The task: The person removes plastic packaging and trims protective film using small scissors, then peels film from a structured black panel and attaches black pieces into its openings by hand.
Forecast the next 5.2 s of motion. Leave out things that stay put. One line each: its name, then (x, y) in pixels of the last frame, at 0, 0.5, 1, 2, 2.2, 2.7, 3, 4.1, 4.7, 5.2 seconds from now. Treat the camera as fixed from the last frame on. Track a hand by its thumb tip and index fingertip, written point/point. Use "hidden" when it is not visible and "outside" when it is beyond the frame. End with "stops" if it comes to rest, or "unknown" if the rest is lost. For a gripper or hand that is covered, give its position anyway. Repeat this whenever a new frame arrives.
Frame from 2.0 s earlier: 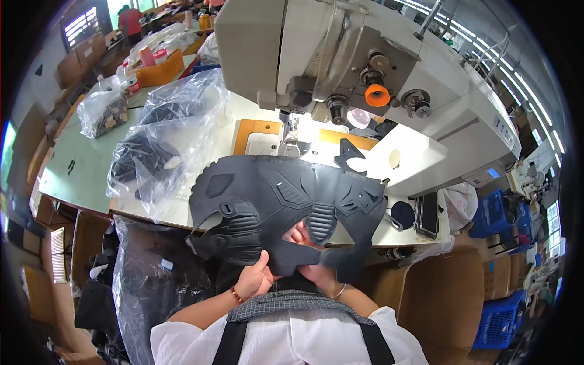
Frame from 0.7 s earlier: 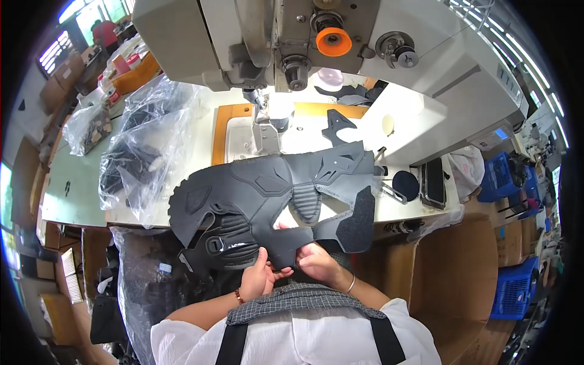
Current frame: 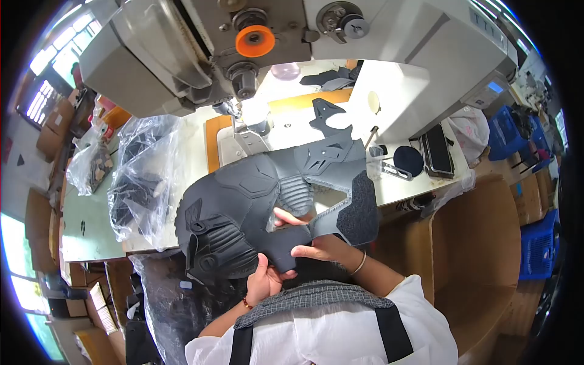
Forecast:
large molded black panel: (269, 196) (270, 189) (268, 181) (287, 194) (289, 196) (284, 207) stops
clear plastic bag of black parts: (146, 187) (146, 187) (146, 187) (146, 187) (146, 187) (143, 187) (139, 184) (130, 184) (132, 174) (146, 180)
small black winged piece: hidden hidden hidden hidden hidden hidden hidden (151, 209) (149, 203) (205, 206)
left hand: (254, 253)/(280, 247) (253, 254)/(279, 250) (261, 249)/(281, 241) (169, 267)/(169, 248) (142, 196)/(136, 183) (173, 225)/(155, 207) (138, 208)/(136, 207) (119, 229)/(121, 200) (114, 218)/(114, 186) (189, 199)/(191, 194)
right hand: (290, 256)/(279, 212) (302, 230)/(292, 197) (285, 230)/(284, 187) (313, 224)/(307, 228) (316, 244)/(313, 247) (334, 270)/(322, 256) (245, 227)/(232, 217) (164, 216)/(159, 196) (158, 202)/(165, 200) (217, 236)/(218, 216)

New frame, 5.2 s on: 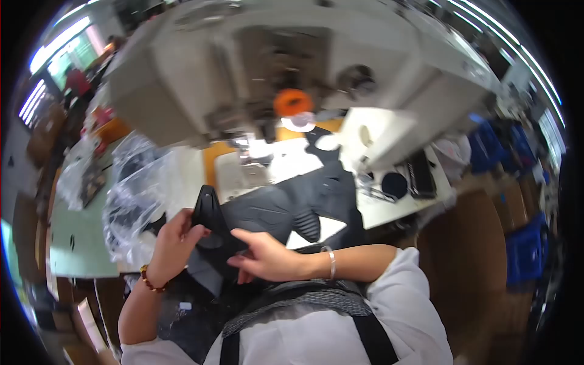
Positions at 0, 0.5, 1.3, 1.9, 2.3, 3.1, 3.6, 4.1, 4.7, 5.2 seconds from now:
large molded black panel: (281, 224) (281, 224) (280, 222) (282, 211) (280, 219) stops
small black winged piece: (215, 233) (241, 229) (283, 227) (309, 248) (317, 236) (317, 239) stops
left hand: (200, 226)/(200, 220) (231, 206)/(232, 210) (272, 213)/(273, 218) (310, 238)/(311, 238) (313, 228)/(324, 212) (292, 252)/(307, 228) (293, 251)/(301, 229) (305, 290)/(292, 286) (301, 278)/(295, 268) (275, 272)/(270, 264)
right hand: (229, 261)/(227, 241) (339, 282)/(347, 285) (306, 256)/(308, 272) (306, 267)/(296, 254) (304, 263)/(310, 271) (305, 266)/(307, 272) (306, 261)/(317, 276) (303, 261)/(308, 273) stops

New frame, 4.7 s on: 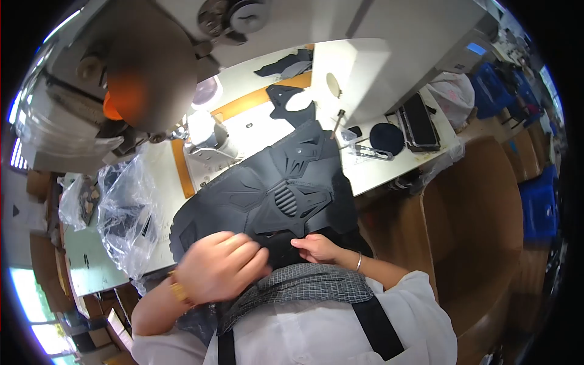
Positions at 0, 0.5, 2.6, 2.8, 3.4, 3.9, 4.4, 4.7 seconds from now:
large molded black panel: (265, 195) (265, 195) (262, 205) (255, 207) (257, 205) (256, 207) (258, 209) (252, 205)
left hand: (265, 274)/(254, 265) (246, 265)/(240, 256) outside outside (212, 290)/(198, 290) (248, 281)/(250, 273) (273, 253)/(267, 229) (265, 240)/(254, 225)
right hand: (290, 241)/(294, 251) (290, 237)/(295, 251) (292, 232)/(292, 245) (294, 233)/(290, 243) (295, 231)/(284, 236) stops

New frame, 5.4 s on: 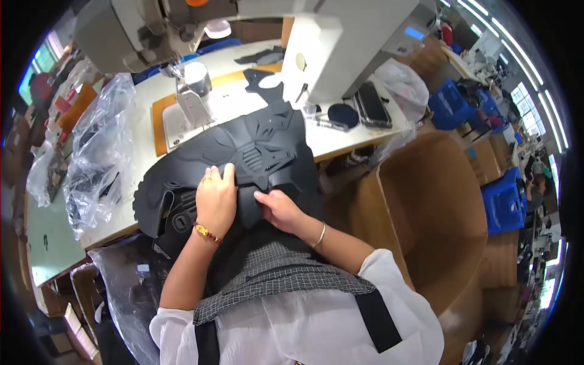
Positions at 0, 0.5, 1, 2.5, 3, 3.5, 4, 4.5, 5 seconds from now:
small black winged piece: (255, 175) (261, 175) (257, 176) (260, 171) (260, 171) (260, 171) (260, 171) (260, 174) (224, 153)
small black winged piece: (258, 86) (258, 86) (258, 86) (261, 79) (271, 98) (276, 123) (260, 69) stops
left hand: (232, 189)/(229, 167) (229, 186)/(229, 165) (234, 185)/(228, 166) (246, 94)/(251, 85) (257, 118)/(258, 117) (261, 149)/(262, 145) (260, 85)/(257, 80) (236, 174)/(243, 150) (197, 164)/(202, 140)
right hand: (255, 196)/(246, 200) (258, 195)/(252, 195) (251, 198)/(241, 196) (251, 186)/(235, 197) (252, 182)/(246, 210) (252, 182)/(251, 211) (253, 183)/(238, 196) (250, 198)/(251, 212) (252, 189)/(240, 181)

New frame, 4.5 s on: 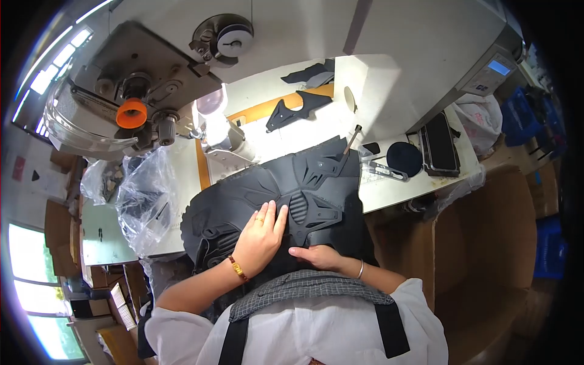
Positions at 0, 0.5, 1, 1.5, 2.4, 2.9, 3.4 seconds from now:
large molded black panel: (274, 199) (265, 204) (261, 206) (270, 204) (237, 195) (220, 176) (210, 166)
small black winged piece: (302, 226) (261, 210) (257, 204) (237, 178) (157, 176) (158, 165) (157, 164)
left hand: (274, 230)/(282, 206) (230, 226)/(234, 205) (233, 218)/(230, 213) (229, 203)/(226, 198) (175, 200)/(177, 195) (170, 174)/(174, 168) (163, 164)/(167, 162)
right hand: (288, 250)/(290, 259) (288, 247)/(281, 231) (278, 247)/(269, 218) (289, 261)/(274, 220) (280, 250)/(260, 234) (259, 228)/(231, 192) (243, 198)/(226, 163)

